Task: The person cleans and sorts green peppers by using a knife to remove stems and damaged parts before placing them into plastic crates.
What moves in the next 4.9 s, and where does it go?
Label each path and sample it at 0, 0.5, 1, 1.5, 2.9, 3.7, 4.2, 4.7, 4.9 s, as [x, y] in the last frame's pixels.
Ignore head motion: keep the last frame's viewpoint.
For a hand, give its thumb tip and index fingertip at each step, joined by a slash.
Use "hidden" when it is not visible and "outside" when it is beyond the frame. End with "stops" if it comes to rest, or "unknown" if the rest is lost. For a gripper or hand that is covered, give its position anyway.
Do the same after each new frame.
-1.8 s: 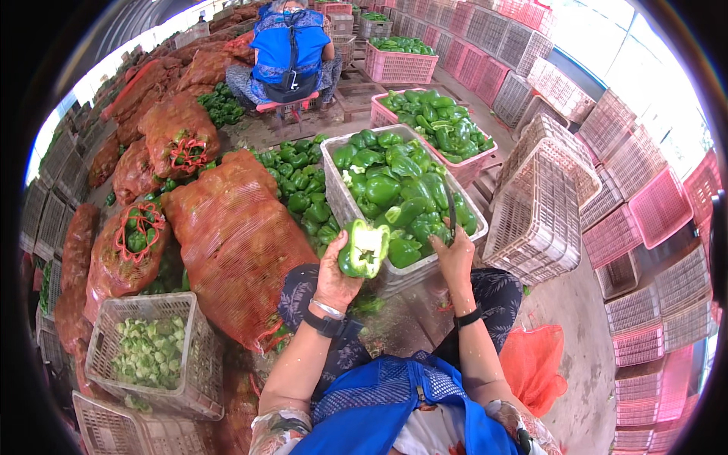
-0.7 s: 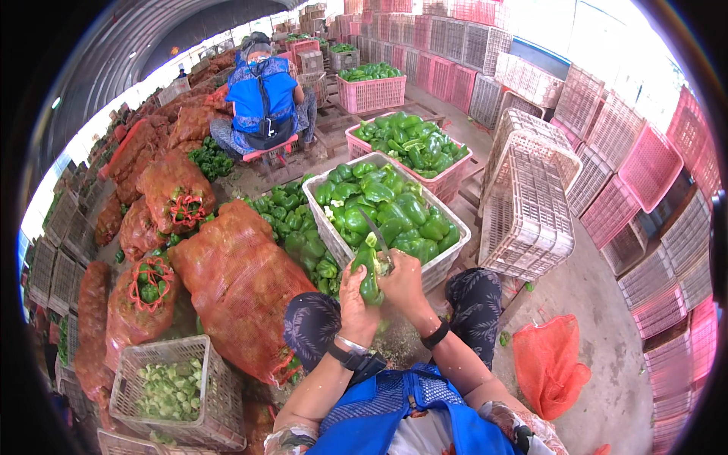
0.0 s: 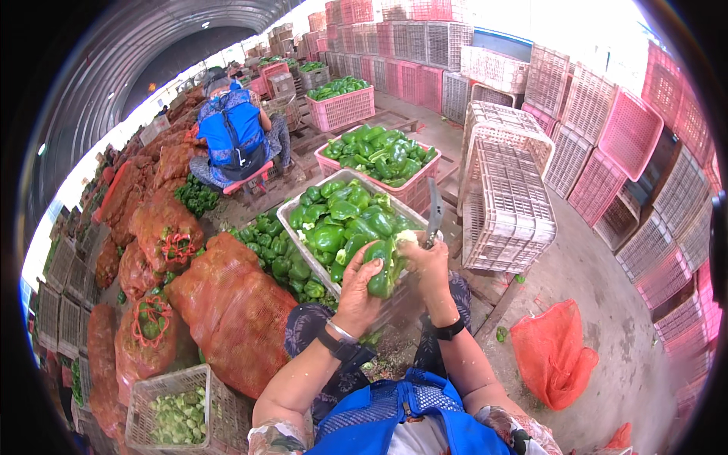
curved knife: [435, 214] [505, 212] [518, 236] [508, 232] [294, 220] [314, 235] [315, 243] [345, 242] [351, 239]
green pepper half: [382, 266] [361, 240] [330, 148] hidden hidden hidden hidden hidden hidden
pale pepper core: [406, 240] [480, 217] [488, 244] [480, 245] hidden hidden hidden hidden hidden
large green pepper: hidden hidden hidden hidden hidden [278, 365] [287, 277] [311, 268] [318, 265]
left hand: [382, 264]/[382, 245] [347, 225]/[358, 220] [338, 152]/[333, 142] [349, 184]/[349, 176] [305, 382]/[289, 377] [272, 372]/[272, 361] [288, 313]/[269, 266] [323, 300]/[295, 272] [320, 300]/[303, 271]
right hand: [402, 241]/[405, 236] [476, 219]/[481, 215] [483, 249]/[488, 239] [478, 246]/[481, 238] [290, 255]/[286, 244] [305, 276]/[302, 263] [304, 307]/[301, 250] [344, 291]/[337, 253] [350, 285]/[343, 250]

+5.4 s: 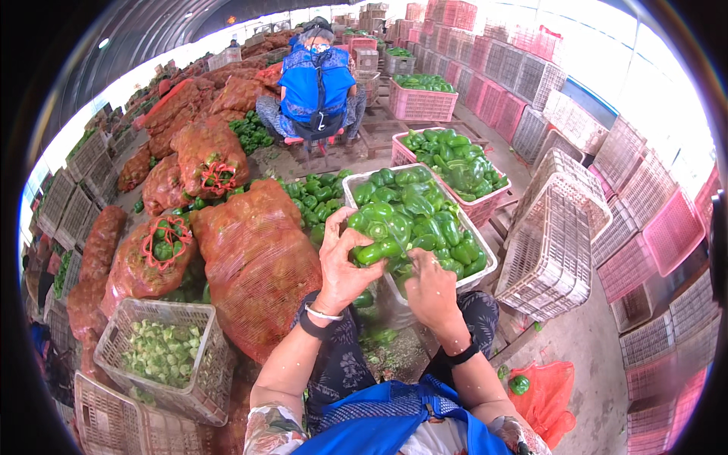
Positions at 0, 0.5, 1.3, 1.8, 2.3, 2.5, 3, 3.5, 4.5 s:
curved knife: [403, 245] [400, 261] [434, 243] [516, 242] [498, 208] [488, 170] [441, 165] [395, 163] hidden
large green pepper: [379, 233] [370, 237] [390, 279] [342, 240] [360, 257] [356, 260] [340, 264] [334, 265] [367, 265]
hollow green pepper half: hidden hidden hidden [474, 252] [493, 222] [481, 190] hidden hidden hidden
left hand: [382, 259]/[368, 243] [364, 254]/[339, 232] [374, 267]/[377, 247] [317, 236]/[336, 221] [339, 248]/[358, 232] [335, 253]/[352, 237] [319, 261]/[336, 242] [313, 261]/[330, 242] [372, 270]/[364, 244]
right hand: [415, 278]/[413, 255] [420, 283]/[414, 273] [418, 283]/[414, 253] [483, 257]/[488, 242] [481, 230]/[509, 209] [474, 200]/[497, 174] [412, 174]/[399, 145] [389, 186]/[391, 179] [374, 260]/[380, 241]

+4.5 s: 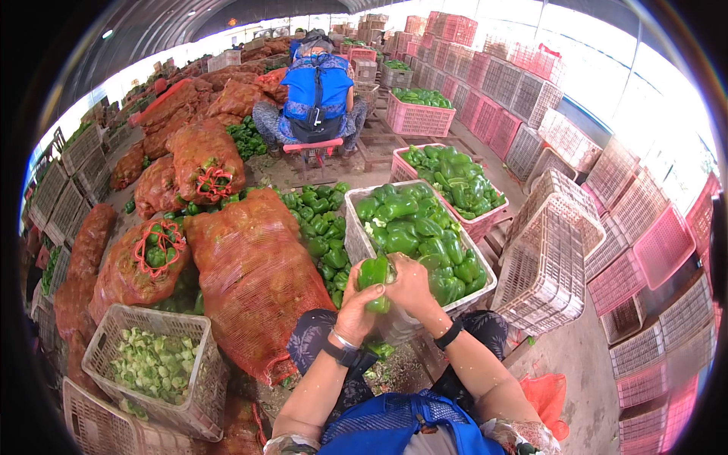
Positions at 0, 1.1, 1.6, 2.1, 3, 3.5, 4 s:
curved knife: hidden [427, 237] [531, 261] [523, 263] [487, 242] [430, 231] [347, 217]
large green pepper: [374, 282] [387, 278] [397, 192] [412, 218] hidden hidden hidden
pale pepper core: hidden hidden [505, 263] [496, 271] [460, 261] [354, 198] hidden
left hand: [381, 287]/[372, 261] [387, 273]/[385, 261] [409, 204]/[399, 182] [415, 220]/[416, 203] [390, 229]/[394, 213] [304, 346]/[303, 340] [301, 373]/[301, 373]
right hand: [381, 277]/[387, 258] [407, 257]/[408, 250] [509, 257]/[508, 253] [500, 265]/[500, 260] [480, 260]/[464, 249] [359, 211]/[356, 202] [335, 257]/[327, 246]

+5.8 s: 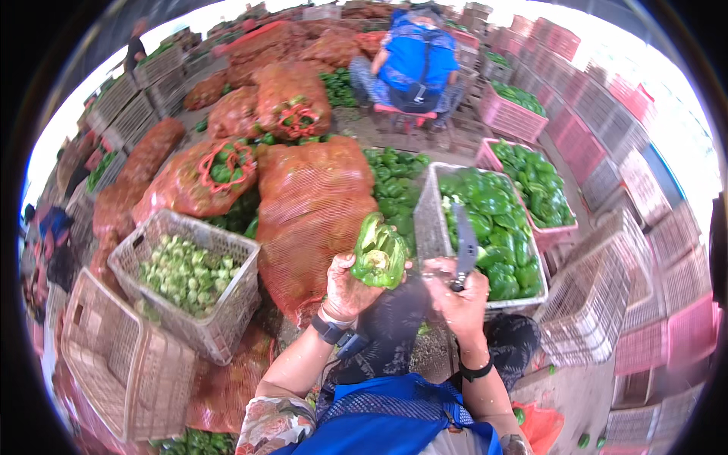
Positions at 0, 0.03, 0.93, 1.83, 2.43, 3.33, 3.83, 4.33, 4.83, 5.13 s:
curved knife: [464, 247] [462, 251] [567, 265] [568, 300] [541, 271] [538, 260] [542, 256] [523, 241] [596, 296] [532, 266]
damaged green pepper: [379, 253] [389, 253] [540, 271] [542, 301] [517, 283] [506, 274] [497, 248] [486, 265] [498, 217] hidden
pale pepper core: hidden hidden hidden hidden hidden hidden [514, 268] [540, 286] [564, 302] [557, 289]
left hand: [353, 255]/[390, 235] [362, 253]/[397, 234] [463, 246]/[456, 214] [503, 220]/[512, 207] [527, 269]/[524, 273] [510, 270]/[504, 266] [502, 242]/[503, 244] [501, 254]/[502, 255] [508, 204]/[503, 203] [450, 211]/[453, 203]
right hand: [431, 278]/[432, 265] [428, 281]/[430, 267] [545, 276]/[541, 268] [537, 304]/[539, 294] [518, 292]/[511, 285] [516, 270]/[514, 264] [526, 265]/[516, 266] [494, 265]/[495, 263] [578, 299]/[568, 294] [565, 294]/[563, 286]

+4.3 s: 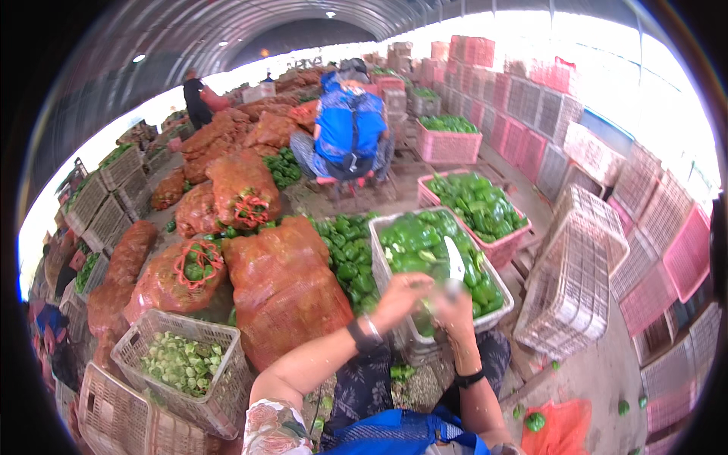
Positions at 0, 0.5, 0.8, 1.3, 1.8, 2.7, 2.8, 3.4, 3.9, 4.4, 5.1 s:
curved knife: [454, 264] [546, 282] [452, 285] [244, 277] [450, 255] [446, 270] [452, 270] [458, 271] [433, 272] [424, 286] [412, 303]
damaged green pepper: [422, 298] [431, 250] hidden hidden hidden hidden hidden hidden hidden hidden hidden
pale pepper core: [483, 297] [514, 302] [503, 293] [210, 305] hidden hidden hidden hidden hidden hidden hidden
round green pepper: hidden hidden hidden hidden hidden hidden hidden hidden [317, 372] [325, 306] [387, 291]
left hand: [433, 284]/[435, 284] [435, 235]/[433, 236] [381, 262]/[384, 254] [319, 400]/[321, 400] [335, 388]/[333, 387] [314, 321]/[325, 313] [335, 311]/[334, 303] [333, 326]/[311, 293] [306, 362]/[314, 362] [339, 323]/[316, 293] [396, 304]/[372, 272]
right hand: [433, 295]/[435, 294] [527, 294]/[516, 293] [512, 295]/[509, 288] [256, 314]/[254, 308] [428, 277]/[427, 266] [427, 295]/[427, 287] [432, 296]/[430, 289] [438, 291]/[437, 285] [422, 302]/[414, 290] [385, 340]/[377, 324] [409, 324]/[412, 312]

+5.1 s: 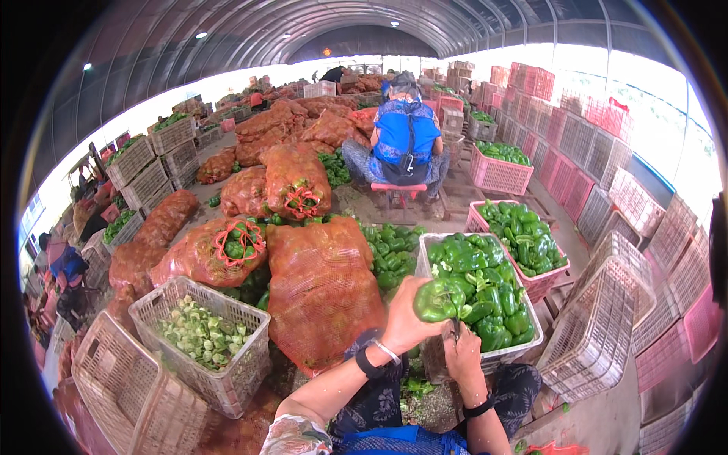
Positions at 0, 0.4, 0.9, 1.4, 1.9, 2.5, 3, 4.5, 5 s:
curved knife: [456, 318] [485, 301] [508, 299] [583, 289] hidden hidden [475, 304] [477, 283] [577, 312]
round green pepper: [439, 301] [433, 295] [456, 323] [424, 289] [427, 305] [442, 333] [441, 337] [432, 325] [420, 312]
hollow green pepper half: hidden hidden hidden [559, 291] [483, 278] hidden hidden hidden hidden
left hand: [445, 316]/[429, 281] [430, 299]/[430, 272] [437, 304]/[453, 297] [407, 282]/[425, 274] [411, 290]/[430, 289] [447, 330]/[448, 316] [446, 340]/[450, 324] [433, 320]/[440, 308] [416, 302]/[423, 296]
right hand: [449, 338]/[454, 327] [460, 330]/[469, 309] [480, 326]/[484, 301] [554, 293]/[580, 275] [489, 288]/[495, 265] [441, 336]/[456, 318] [452, 337]/[457, 328] [450, 311]/[458, 302] [549, 310]/[556, 306]

